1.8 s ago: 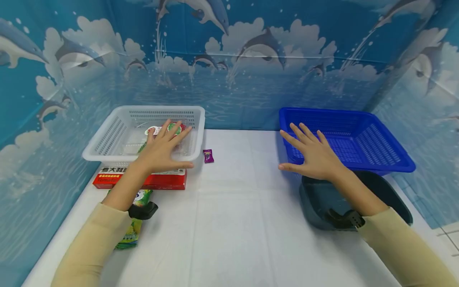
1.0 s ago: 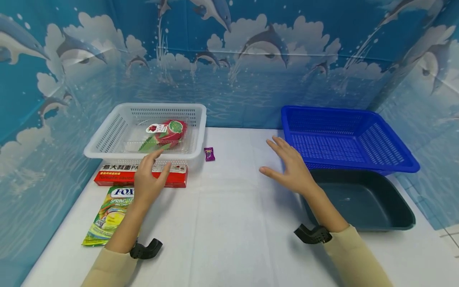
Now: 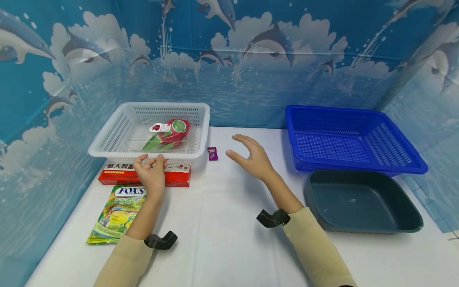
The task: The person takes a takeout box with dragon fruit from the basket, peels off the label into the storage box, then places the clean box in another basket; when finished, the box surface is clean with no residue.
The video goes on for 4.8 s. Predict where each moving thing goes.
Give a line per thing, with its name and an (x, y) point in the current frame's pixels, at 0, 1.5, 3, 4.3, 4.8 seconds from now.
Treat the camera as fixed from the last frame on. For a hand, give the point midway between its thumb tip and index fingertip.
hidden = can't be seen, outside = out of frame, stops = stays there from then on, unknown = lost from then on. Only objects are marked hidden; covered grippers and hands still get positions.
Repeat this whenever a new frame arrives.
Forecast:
clear plastic takeout box with dragon fruit: (164, 135) (160, 135) (153, 135) (158, 124) (167, 120)
white and red fruit label: (161, 128) (161, 128) (154, 125) (159, 114) (166, 109)
right hand: (236, 144) (188, 121) (184, 125) (196, 112) (208, 110)

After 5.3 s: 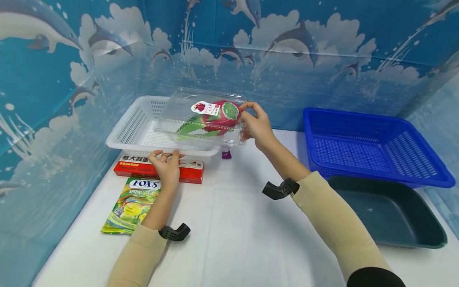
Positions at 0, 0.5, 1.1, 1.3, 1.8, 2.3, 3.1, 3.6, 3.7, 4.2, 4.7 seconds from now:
clear plastic takeout box with dragon fruit: (203, 119) (225, 127) (243, 142) (248, 148) (254, 168) (256, 191) (258, 201) stops
white and red fruit label: (205, 108) (227, 118) (244, 133) (249, 141) (256, 160) (258, 183) (259, 195) stops
left hand: (176, 150) (175, 150) (176, 151) (176, 151) (176, 150) (176, 150) (176, 150) (195, 159) (207, 165) (227, 185) (229, 188)
right hand: (247, 113) (271, 125) (291, 141) (296, 148) (305, 168) (308, 192) (306, 203) (304, 201) (303, 200) (302, 195) (280, 193)

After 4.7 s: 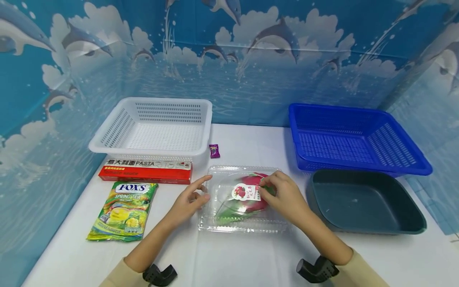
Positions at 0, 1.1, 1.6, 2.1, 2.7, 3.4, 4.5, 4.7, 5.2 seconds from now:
white and red fruit label: (246, 192) (245, 192) (263, 183) (288, 185) (313, 190) (331, 193) (331, 205) stops
right hand: (267, 190) (264, 186) (284, 177) (310, 181) (333, 184) (354, 185) (350, 195) stops

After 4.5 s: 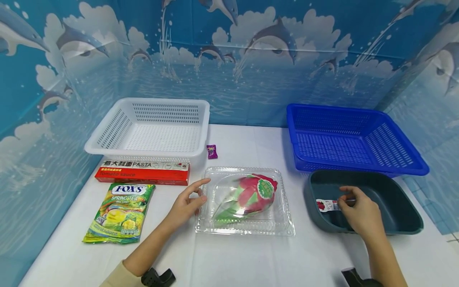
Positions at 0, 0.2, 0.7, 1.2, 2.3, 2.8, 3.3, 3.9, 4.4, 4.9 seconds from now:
clear plastic takeout box with dragon fruit: (243, 201) (243, 201) (243, 201) (244, 202) (247, 180) (253, 160) (268, 141) (300, 133) (318, 125) (332, 124)
left hand: (215, 189) (214, 189) (217, 191) (215, 199) (209, 178) (213, 157) (226, 136) (259, 121) (279, 111) (296, 108)
right hand: (348, 196) (345, 195) (345, 194) (354, 188) (370, 166) (365, 163) (366, 163) (367, 162) stops

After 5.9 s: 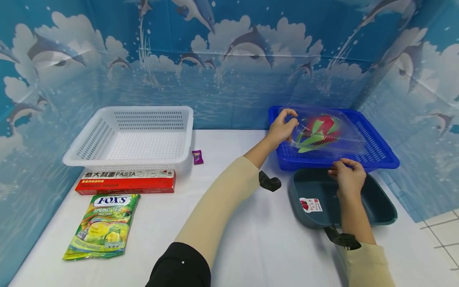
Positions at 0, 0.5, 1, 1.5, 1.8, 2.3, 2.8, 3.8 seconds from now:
clear plastic takeout box with dragon fruit: (322, 132) (315, 138) (317, 140) stops
left hand: (303, 118) (307, 122) (311, 128) (312, 127) (306, 125) (305, 126) (308, 126) (284, 152)

